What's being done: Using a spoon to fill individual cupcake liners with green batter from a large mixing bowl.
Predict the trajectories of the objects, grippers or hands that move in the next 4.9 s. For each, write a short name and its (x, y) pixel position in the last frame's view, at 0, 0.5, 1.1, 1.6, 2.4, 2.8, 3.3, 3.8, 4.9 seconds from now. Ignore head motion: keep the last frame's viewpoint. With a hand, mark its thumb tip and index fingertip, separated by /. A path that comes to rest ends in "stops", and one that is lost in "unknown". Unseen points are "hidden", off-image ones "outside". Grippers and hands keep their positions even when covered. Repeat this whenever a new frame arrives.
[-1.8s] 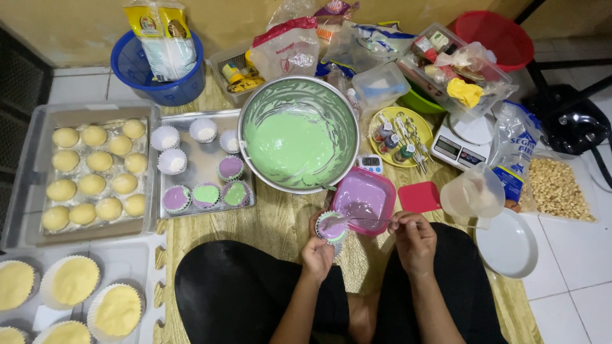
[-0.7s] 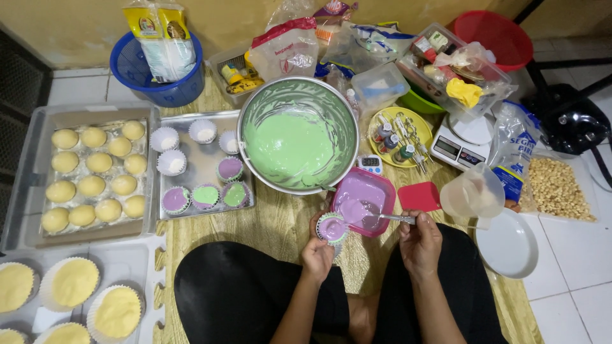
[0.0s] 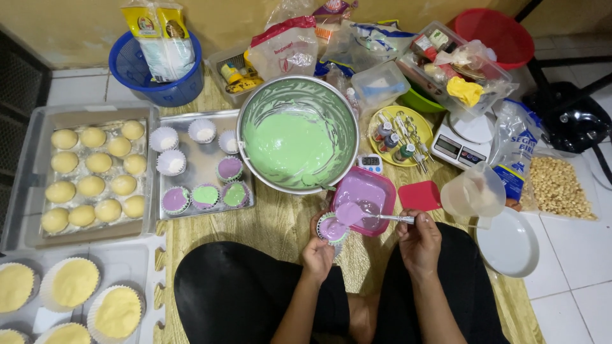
cupcake liner cup with purple batter: (333, 228) (331, 227) (327, 226) (326, 224) (314, 218) (315, 219) (314, 218) (320, 221) (321, 221)
metal spoon with purple batter: (378, 216) (388, 206) (381, 202) (373, 211) (371, 212) (376, 215) (379, 209) (368, 212) (367, 217)
left hand: (328, 245)/(324, 210) (325, 238)/(320, 204) (324, 234)/(318, 202) (335, 245)/(317, 207) (330, 240)/(303, 212) (327, 241)/(303, 212) (310, 236)/(301, 209) (314, 234)/(304, 204) (316, 234)/(307, 204)
right hand: (424, 214)/(412, 212) (433, 214)/(422, 210) (419, 209)/(411, 205) (389, 217)/(387, 213) (377, 216)/(372, 213) (385, 216)/(382, 214) (406, 207)/(399, 208) (415, 219)/(404, 218) (412, 223)/(403, 224)

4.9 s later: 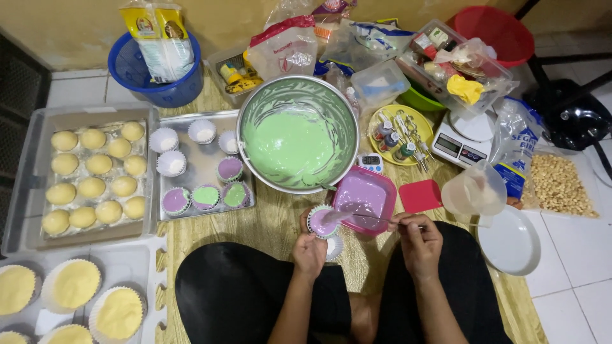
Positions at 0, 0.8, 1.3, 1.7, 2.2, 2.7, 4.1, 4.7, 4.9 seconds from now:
cupcake liner cup with purple batter: (322, 221) (327, 224) (329, 225) (329, 225) (330, 226) (335, 233) (164, 162) (161, 163) (151, 161)
metal spoon with purple batter: (368, 217) (368, 223) (370, 223) (369, 221) (390, 205) (386, 218) stops
left hand: (317, 235)/(308, 204) (321, 238)/(313, 206) (321, 240)/(318, 211) (321, 240)/(316, 208) (322, 239)/(319, 210) (321, 240)/(327, 208) (123, 190)/(119, 190) (120, 192)/(119, 188) (123, 197)/(123, 188)
right hand: (414, 223)/(404, 224) (414, 226)/(404, 228) (417, 226)/(407, 227) (423, 226)/(412, 226) (422, 212)/(414, 211) (338, 260)/(350, 206) (187, 188)/(190, 145) (182, 184)/(184, 148) (170, 165)/(176, 157)

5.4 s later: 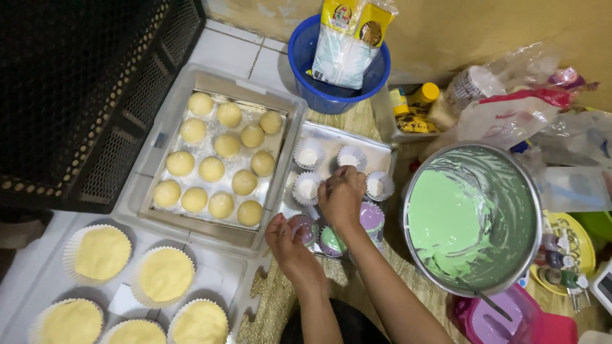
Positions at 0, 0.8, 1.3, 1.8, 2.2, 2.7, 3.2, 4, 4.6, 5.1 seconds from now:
cupcake liner cup with purple batter: (333, 203) (342, 212) stops
white cupcake liner cup: (308, 188) outside outside outside outside outside outside outside outside (415, 326)
left hand: (283, 227)/(282, 214) (400, 326)/(403, 300) outside outside outside outside outside outside outside outside/(427, 323)
right hand: (324, 185)/(326, 185) outside outside outside outside outside outside outside outside outside

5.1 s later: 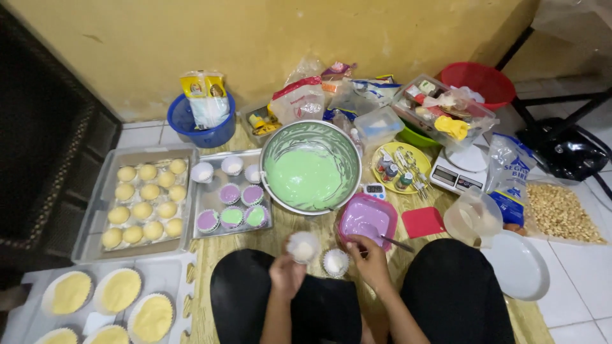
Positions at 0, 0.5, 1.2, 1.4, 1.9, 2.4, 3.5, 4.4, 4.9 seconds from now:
white cupcake liner cup: (303, 247) (271, 215) (283, 214) (288, 215) stops
metal spoon with green batter: (328, 209) (328, 209) (337, 191) (343, 183) (336, 187) (324, 191) (324, 199) (321, 203) (316, 213)
left hand: (292, 259)/(294, 233) (259, 223)/(263, 205) (274, 217)/(274, 201) (278, 220)/(279, 202) (285, 220)/(287, 203) stops
right hand: (350, 247)/(347, 239) (336, 240)/(346, 220) (356, 205)/(354, 196) (357, 194)/(354, 188) (352, 199)/(348, 194) (345, 201)/(342, 196) (345, 209)/(341, 206) (340, 211)/(339, 208) (335, 214)/(333, 214)

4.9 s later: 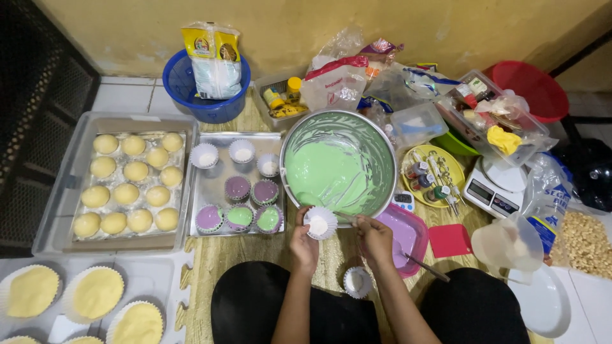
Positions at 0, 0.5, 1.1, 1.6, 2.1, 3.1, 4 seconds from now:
metal spoon with green batter: (346, 221) (363, 194) (359, 225) (359, 228) (360, 228) (361, 233) (354, 236)
right hand: (364, 219)/(360, 217) (397, 211)/(394, 203) (395, 243)/(393, 238) (395, 246)/(392, 240) (396, 247)/(393, 241) (402, 253)/(399, 250) (385, 255)/(380, 250)

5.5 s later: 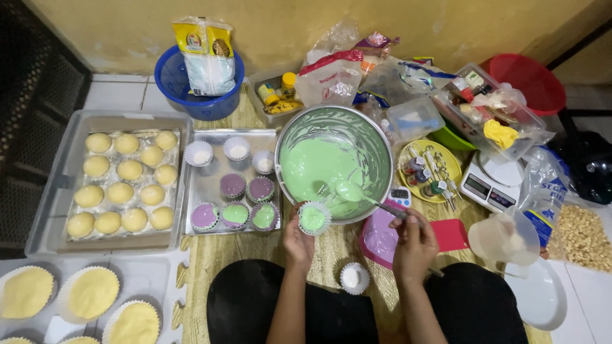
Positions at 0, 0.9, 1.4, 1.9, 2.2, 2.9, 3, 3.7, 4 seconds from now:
metal spoon with green batter: (373, 202) (355, 209) (352, 207) (357, 223) (349, 232) stops
left hand: (298, 220)/(304, 201) (294, 216)/(299, 204) (286, 218)/(290, 205) (295, 218)/(302, 198) (298, 220)/(307, 200) stops
right hand: (410, 218)/(406, 208) (369, 214)/(365, 212) (383, 215)/(377, 211) (400, 245)/(397, 238) (384, 256)/(382, 251) (380, 254)/(376, 249) (381, 254)/(377, 248) (381, 257)/(377, 253) (379, 259)/(374, 252)

